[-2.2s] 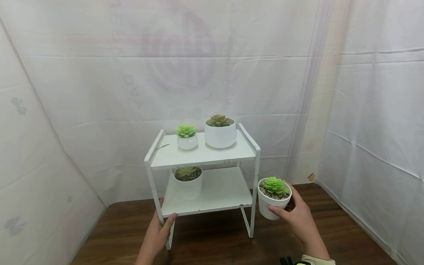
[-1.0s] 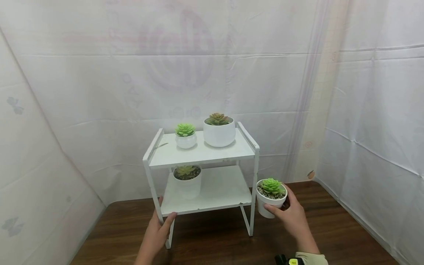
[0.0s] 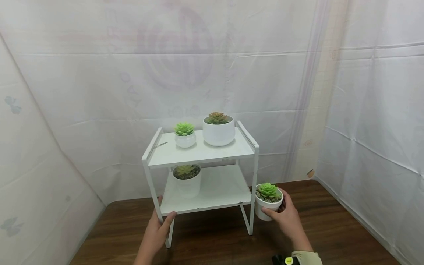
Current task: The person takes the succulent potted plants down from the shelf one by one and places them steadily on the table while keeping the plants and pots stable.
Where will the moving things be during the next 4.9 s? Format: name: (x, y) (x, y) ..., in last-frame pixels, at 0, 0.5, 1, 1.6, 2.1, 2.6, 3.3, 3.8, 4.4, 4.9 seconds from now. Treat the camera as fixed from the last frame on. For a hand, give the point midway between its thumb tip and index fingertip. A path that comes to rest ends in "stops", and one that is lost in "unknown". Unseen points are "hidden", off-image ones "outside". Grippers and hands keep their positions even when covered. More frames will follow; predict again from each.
bright green succulent in white pot: (268, 202) (267, 204) (267, 204) (265, 209) (264, 210) stops
right hand: (265, 197) (264, 199) (263, 201) (262, 206) (261, 208) (261, 210) (261, 210) (261, 210) (266, 204) (266, 199)

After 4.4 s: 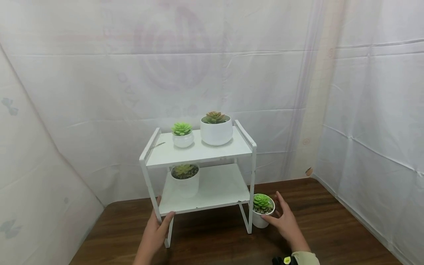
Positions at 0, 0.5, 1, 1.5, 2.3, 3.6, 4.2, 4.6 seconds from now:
right hand: (265, 203) (265, 198) (265, 194) (263, 193) (261, 193) (254, 199) (252, 198) (246, 199)

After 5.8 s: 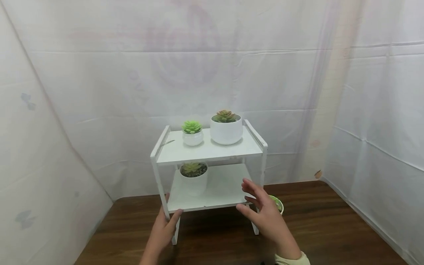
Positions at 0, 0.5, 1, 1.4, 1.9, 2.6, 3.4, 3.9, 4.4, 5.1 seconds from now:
right hand: (235, 193) (228, 190) (220, 186) (216, 184) (214, 184) (211, 184) (207, 183) (205, 181) (203, 180) (199, 179)

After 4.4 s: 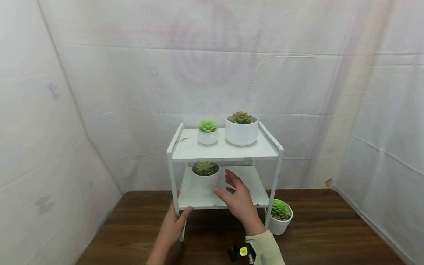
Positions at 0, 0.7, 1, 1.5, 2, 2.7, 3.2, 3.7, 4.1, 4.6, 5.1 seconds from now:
pale yellow-green succulent in white pot: (205, 178) (205, 178) (205, 178) (206, 178) (206, 179) (206, 178) (206, 178) (207, 180) (211, 183) (217, 186) (222, 190)
right hand: (215, 179) (211, 179) (210, 178) (208, 176) (206, 174) (204, 172) (203, 172) (203, 175) (207, 178) (212, 181) (217, 184)

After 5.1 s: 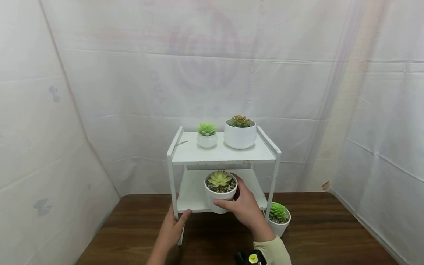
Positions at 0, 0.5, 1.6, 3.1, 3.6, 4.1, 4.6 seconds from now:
pale yellow-green succulent in white pot: (221, 192) (225, 195) (238, 201) (256, 210) (260, 214) (263, 217) (267, 220)
right hand: (216, 186) (220, 190) (233, 196) (252, 204) (256, 209) (259, 212) (263, 214)

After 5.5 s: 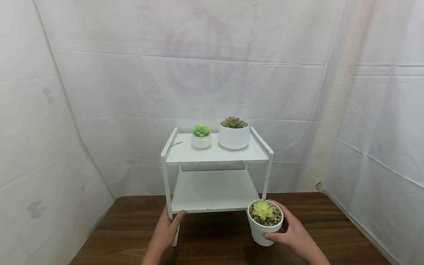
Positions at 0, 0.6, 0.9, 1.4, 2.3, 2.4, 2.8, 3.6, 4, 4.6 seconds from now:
pale yellow-green succulent in white pot: (265, 222) (267, 225) (269, 226) (271, 228) (273, 231) (274, 234) (275, 237) (275, 241) (275, 244) (275, 246)
right hand: (261, 217) (264, 221) (266, 222) (269, 223) (271, 225) (271, 227) (272, 230) (273, 235) (272, 238) (272, 238)

